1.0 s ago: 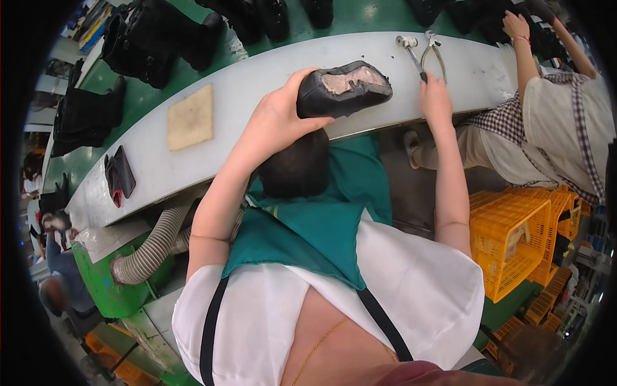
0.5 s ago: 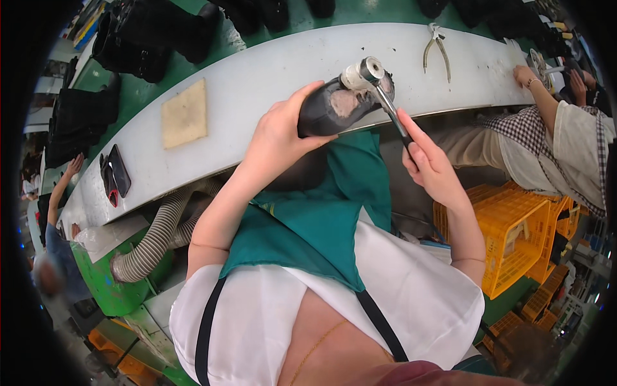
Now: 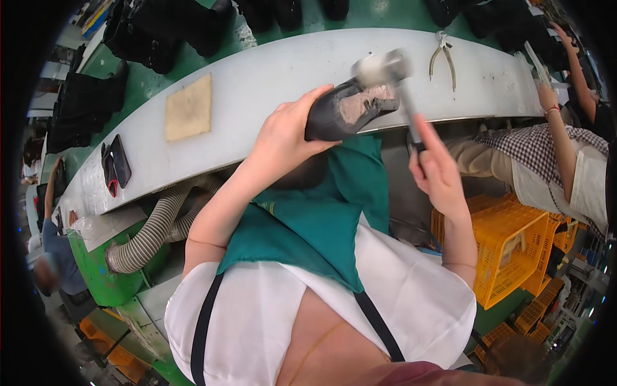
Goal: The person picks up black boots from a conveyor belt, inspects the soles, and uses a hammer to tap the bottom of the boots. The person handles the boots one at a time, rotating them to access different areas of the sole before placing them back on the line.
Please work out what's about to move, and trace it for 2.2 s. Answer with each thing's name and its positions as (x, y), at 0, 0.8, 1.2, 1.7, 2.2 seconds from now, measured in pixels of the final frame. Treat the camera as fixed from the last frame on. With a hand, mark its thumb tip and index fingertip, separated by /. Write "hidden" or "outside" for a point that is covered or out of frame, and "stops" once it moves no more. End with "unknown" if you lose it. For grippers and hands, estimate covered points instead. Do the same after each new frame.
black quilted boot: (333, 124) (333, 125) (343, 131) (318, 97) (430, 114)
metal hammer with black handle: (406, 98) (496, 198) (484, 85) (513, 108) (513, 108)
left hand: (332, 143)/(332, 89) (332, 141)/(330, 89) (350, 150)/(345, 91) (293, 80)/(296, 58) (348, 73)/(392, 82)
right hand: (424, 154)/(413, 119) (419, 155)/(409, 118) (478, 100)/(486, 87) (446, 120)/(442, 105) (396, 118)/(381, 98)

